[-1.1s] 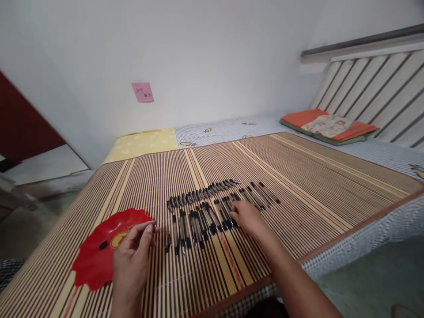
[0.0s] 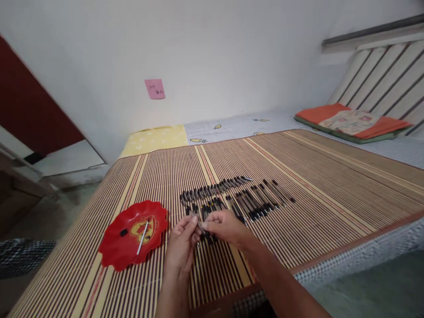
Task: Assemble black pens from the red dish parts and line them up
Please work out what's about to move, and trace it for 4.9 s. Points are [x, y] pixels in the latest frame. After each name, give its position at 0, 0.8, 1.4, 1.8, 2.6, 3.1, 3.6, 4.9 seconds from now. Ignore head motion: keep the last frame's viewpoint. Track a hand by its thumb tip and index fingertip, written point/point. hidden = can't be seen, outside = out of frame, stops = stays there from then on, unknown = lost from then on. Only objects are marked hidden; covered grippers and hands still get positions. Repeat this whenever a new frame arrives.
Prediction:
clear pen barrel with black grip: [201, 224] [188, 217] [190, 215] [178, 214] [159, 224] [173, 223] [170, 221] [177, 229]
black ink refill: hidden [243, 209] [236, 198] [229, 206] [203, 227] [211, 201] [209, 206] [212, 207]
left hand: [200, 216]/[199, 217] [186, 217]/[185, 214] [186, 214]/[182, 213] [172, 215]/[169, 212] [155, 221]/[155, 209] [170, 218]/[169, 208] [164, 216]/[162, 213] [176, 218]/[175, 215]
right hand: [205, 223]/[211, 228] [244, 209]/[244, 210] [233, 202]/[232, 194] [226, 206]/[224, 207] [196, 232]/[203, 242] [196, 211]/[199, 212] [194, 216]/[197, 215] [198, 215]/[200, 214]

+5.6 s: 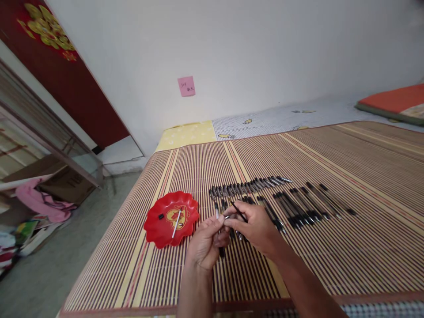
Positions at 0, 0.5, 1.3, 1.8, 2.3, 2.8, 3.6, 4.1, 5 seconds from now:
clear pen barrel with black grip: [219, 231] [177, 223] [183, 223] [223, 227] [225, 230] [176, 224] [181, 222] [187, 217] [191, 214]
black ink refill: [239, 211] [213, 238] [204, 233] hidden hidden hidden hidden hidden hidden
small silver pen tip: hidden hidden hidden hidden [230, 207] [201, 227] [200, 228] [213, 219] [214, 216]
left hand: [226, 216]/[225, 221] [171, 215]/[167, 216] [174, 214]/[174, 216] [214, 213]/[212, 216] [215, 213]/[215, 213] [167, 219]/[165, 214] [172, 219]/[171, 211] [177, 210]/[184, 200] [185, 207]/[189, 199]
right hand: [225, 219]/[224, 217] [215, 239]/[216, 252] [207, 238]/[202, 232] [225, 206]/[219, 200] [233, 204]/[232, 206] [209, 230]/[205, 229] [211, 230]/[203, 232] [218, 223]/[214, 224] [215, 217]/[215, 217]

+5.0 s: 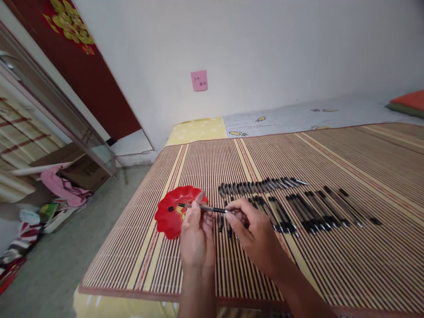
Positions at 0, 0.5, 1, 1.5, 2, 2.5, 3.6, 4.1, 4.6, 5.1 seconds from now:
clear pen barrel with black grip: [203, 208] [198, 205] [205, 206] [200, 206] [210, 207] [223, 212] [221, 211] [210, 203] [216, 204] [220, 204]
small silver pen tip: [227, 211] [229, 209] [235, 212] hidden hidden hidden hidden [234, 203] hidden hidden
clear and black pen cap: hidden hidden hidden hidden hidden [260, 183] [261, 172] [254, 202] [248, 205] [242, 209]
left hand: [196, 200]/[201, 193] [202, 198]/[202, 192] [209, 200]/[206, 191] [205, 199]/[202, 202] [216, 202]/[211, 194] [227, 204]/[225, 199] [223, 203]/[220, 202] [210, 202]/[207, 202] [220, 203]/[215, 203] [227, 203]/[221, 207]
right hand: [228, 213]/[227, 213] [229, 209]/[228, 216] [235, 203]/[240, 223] [230, 210]/[234, 224] [225, 216]/[233, 233] [260, 184]/[260, 183] [258, 177]/[256, 175] [257, 203]/[254, 200] [250, 205]/[247, 200] [243, 210]/[240, 209]

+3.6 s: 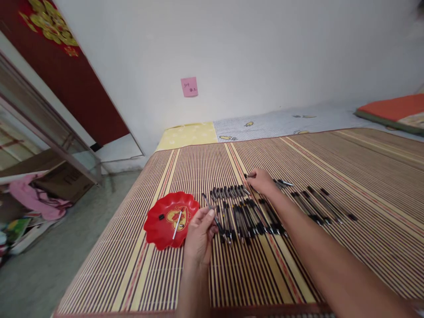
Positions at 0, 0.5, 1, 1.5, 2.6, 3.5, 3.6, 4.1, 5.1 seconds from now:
clear pen barrel with black grip: [213, 216] [203, 209] [209, 210] [212, 210] [243, 224] [187, 215] stops
clear and black pen cap: [250, 176] [245, 206] [240, 209] [235, 214] [245, 206] [185, 202] stops
left hand: [215, 210]/[212, 208] [202, 209]/[199, 209] [212, 209]/[207, 210] [219, 209]/[213, 214] [243, 231]/[244, 229] [172, 202]/[172, 203] [157, 196]/[158, 195] [194, 203]/[189, 199] [217, 203]/[216, 202]
right hand: [248, 181]/[246, 179] [247, 208]/[245, 204] [241, 210]/[239, 205] [234, 216]/[231, 214] [248, 206]/[245, 205] [325, 192]/[314, 193] [322, 194]/[317, 194] [337, 194]/[334, 194] [282, 220]/[278, 219]

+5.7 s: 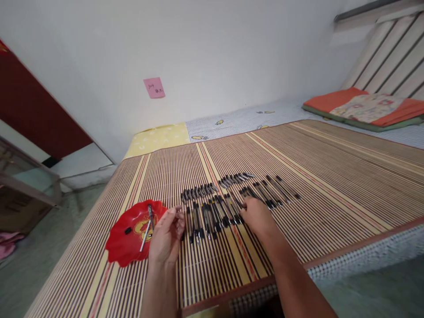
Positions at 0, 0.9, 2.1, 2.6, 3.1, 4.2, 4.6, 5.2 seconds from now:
black ink refill: [240, 206] [218, 196] [208, 215] [189, 207] [153, 212] [192, 214] [195, 216] [190, 214]
left hand: [178, 208]/[180, 206] [219, 215]/[214, 218] [209, 214]/[209, 218] [181, 213]/[182, 203] [155, 207]/[159, 211] [179, 208]/[178, 208] [184, 209]/[183, 210] [189, 212]/[185, 211]
right hand: [245, 210]/[243, 210] [215, 207]/[218, 207] [211, 213]/[208, 212] [213, 196]/[208, 195] [209, 194]/[205, 195] [203, 222]/[199, 222] [201, 221]/[196, 220] [194, 228]/[186, 214]

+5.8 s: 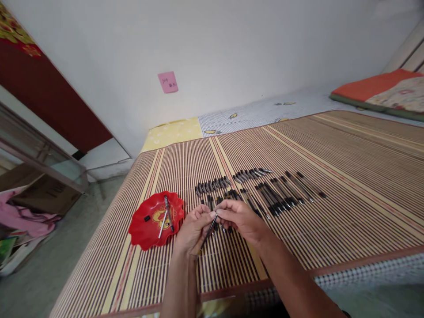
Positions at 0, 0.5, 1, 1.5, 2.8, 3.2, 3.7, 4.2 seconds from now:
black ink refill: [210, 229] [214, 204] [206, 200] [229, 188] [237, 186] [236, 187] [244, 185] [245, 185]
dark pen cap: [197, 224] [197, 224] [197, 224] [197, 221] [201, 201] [205, 201] [212, 196] [211, 196]
left hand: [218, 212]/[210, 215] [202, 209]/[202, 202] [192, 207]/[189, 199] [199, 208]/[198, 208] [201, 202]/[202, 199] [204, 203]/[204, 197] [207, 205]/[212, 195] [203, 207]/[211, 195]

